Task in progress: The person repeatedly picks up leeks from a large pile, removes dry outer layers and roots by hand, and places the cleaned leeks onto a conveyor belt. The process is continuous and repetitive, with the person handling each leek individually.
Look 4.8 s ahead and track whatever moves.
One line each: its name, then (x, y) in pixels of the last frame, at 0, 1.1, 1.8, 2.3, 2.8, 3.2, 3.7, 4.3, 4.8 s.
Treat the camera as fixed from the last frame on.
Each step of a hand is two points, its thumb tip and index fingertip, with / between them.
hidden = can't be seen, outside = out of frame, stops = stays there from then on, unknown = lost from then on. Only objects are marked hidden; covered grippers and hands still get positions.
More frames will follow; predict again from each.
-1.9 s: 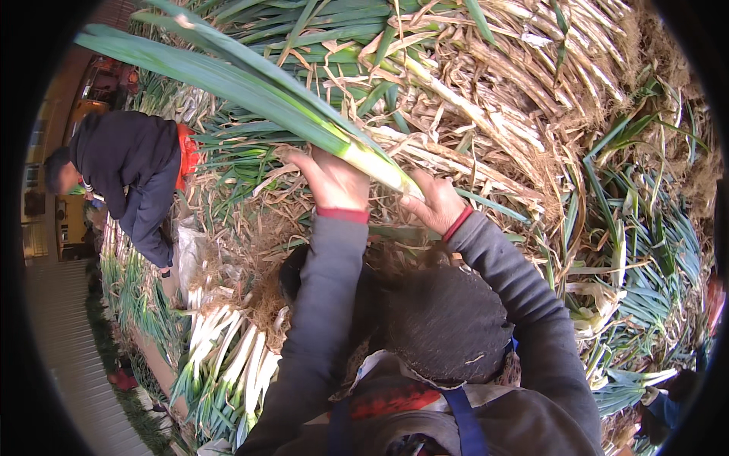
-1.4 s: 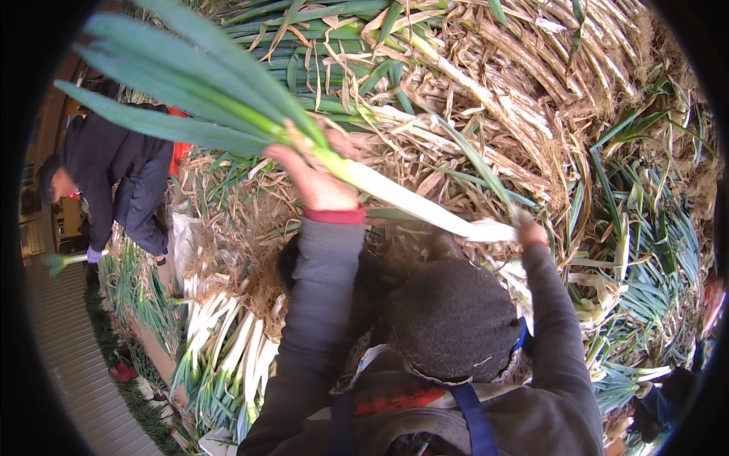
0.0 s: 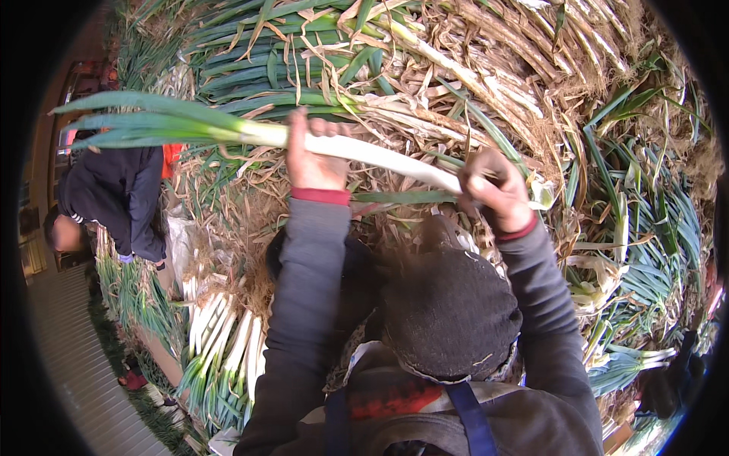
leek with long white stalk: (325, 144) (305, 172) (234, 190) (191, 302) (214, 336) hidden hidden hidden hidden
leek with long white stalk: (362, 105) (362, 105) (362, 105) (362, 105) (343, 114) (356, 128) (365, 125) (313, 138) (334, 120)
left hand: (296, 117)/(304, 118) (252, 138)/(259, 147) (181, 167)/(191, 176) (151, 332)/(157, 325) (225, 296)/(232, 302) (352, 140)/(362, 147) (320, 98)/(331, 82) (254, 111)/(258, 103) (287, 100)/(296, 83)
right hand: (474, 192)/(473, 184) (517, 223)/(517, 227) (536, 247)/(538, 251) (478, 152)/(481, 152) (428, 145)/(438, 133) (486, 187)/(505, 176) (411, 129)/(418, 120) (553, 223)/(555, 218) (379, 150)/(382, 136)

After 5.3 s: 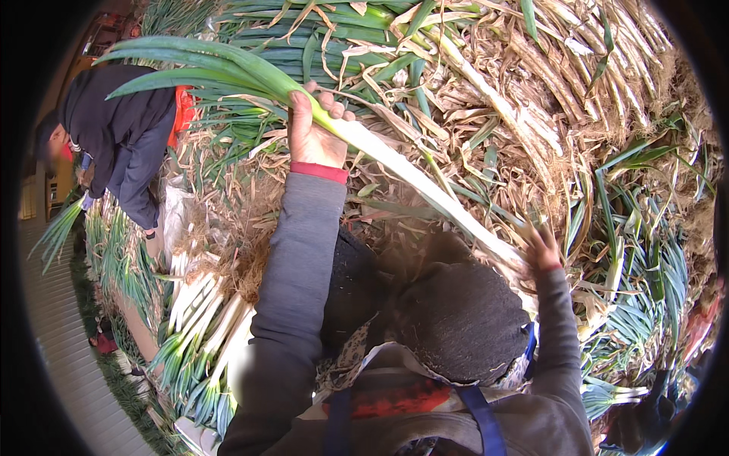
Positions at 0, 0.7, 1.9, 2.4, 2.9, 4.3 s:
leek with long white stalk: (353, 133) (377, 136) (258, 182) (236, 189) (256, 237) (222, 326)
left hand: (296, 97)/(317, 87) (329, 92)/(341, 91) (187, 150)/(209, 150) (182, 174)/(192, 181) (197, 214)/(214, 229) (404, 198)/(412, 203)
right hand: (533, 230)/(529, 226) (487, 210)/(481, 215) (531, 250)/(532, 234) (545, 240)/(549, 222) (470, 198)/(470, 197) (428, 195)/(433, 186)

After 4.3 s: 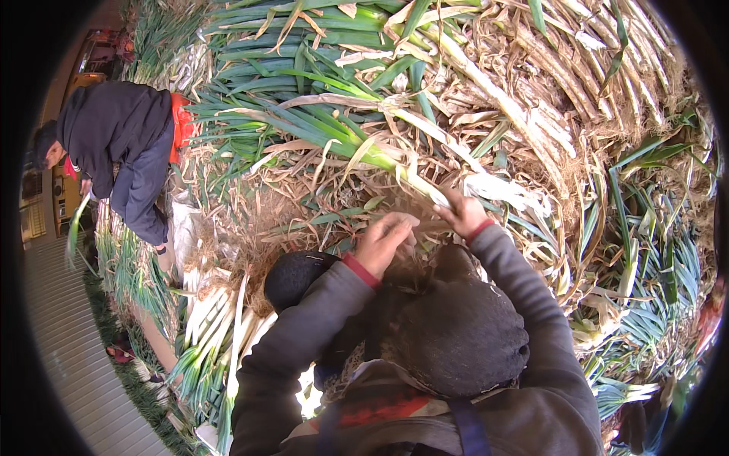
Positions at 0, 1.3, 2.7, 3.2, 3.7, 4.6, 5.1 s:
slender leek with green leaves: (385, 162) (344, 138) (283, 162) (283, 179) (185, 241) hidden hidden
small thin leek: (404, 115) (404, 115) (404, 115) (404, 115) (404, 115) (348, 197) (340, 172)
left hand: (409, 221)/(418, 224) (301, 116)/(310, 101) (171, 143)/(188, 134) (230, 141)/(250, 148) (152, 263)/(153, 264) (282, 250)/(275, 221) (312, 188)/(320, 163)
right hand: (436, 208)/(441, 197) (418, 197)/(424, 183) (467, 217)/(475, 193) (534, 256)/(531, 248) (607, 293)/(610, 298) (432, 235)/(435, 226) (462, 181)/(468, 178)

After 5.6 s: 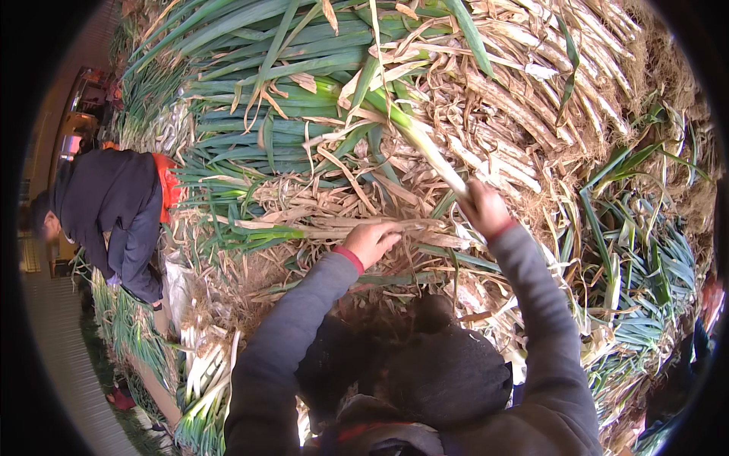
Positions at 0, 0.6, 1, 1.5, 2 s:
thick leek with broad leaves: (401, 120) (487, 265) (366, 226) (370, 215) (344, 233)
left hand: (396, 236)/(400, 225) (473, 269)/(482, 235) (308, 218)/(345, 202) (277, 227)/(316, 177) (274, 213)/(299, 194)
right hand: (459, 198)/(467, 191) (491, 302)/(493, 271) (491, 260)/(493, 252) (390, 243)/(391, 213) (503, 264)/(501, 260)

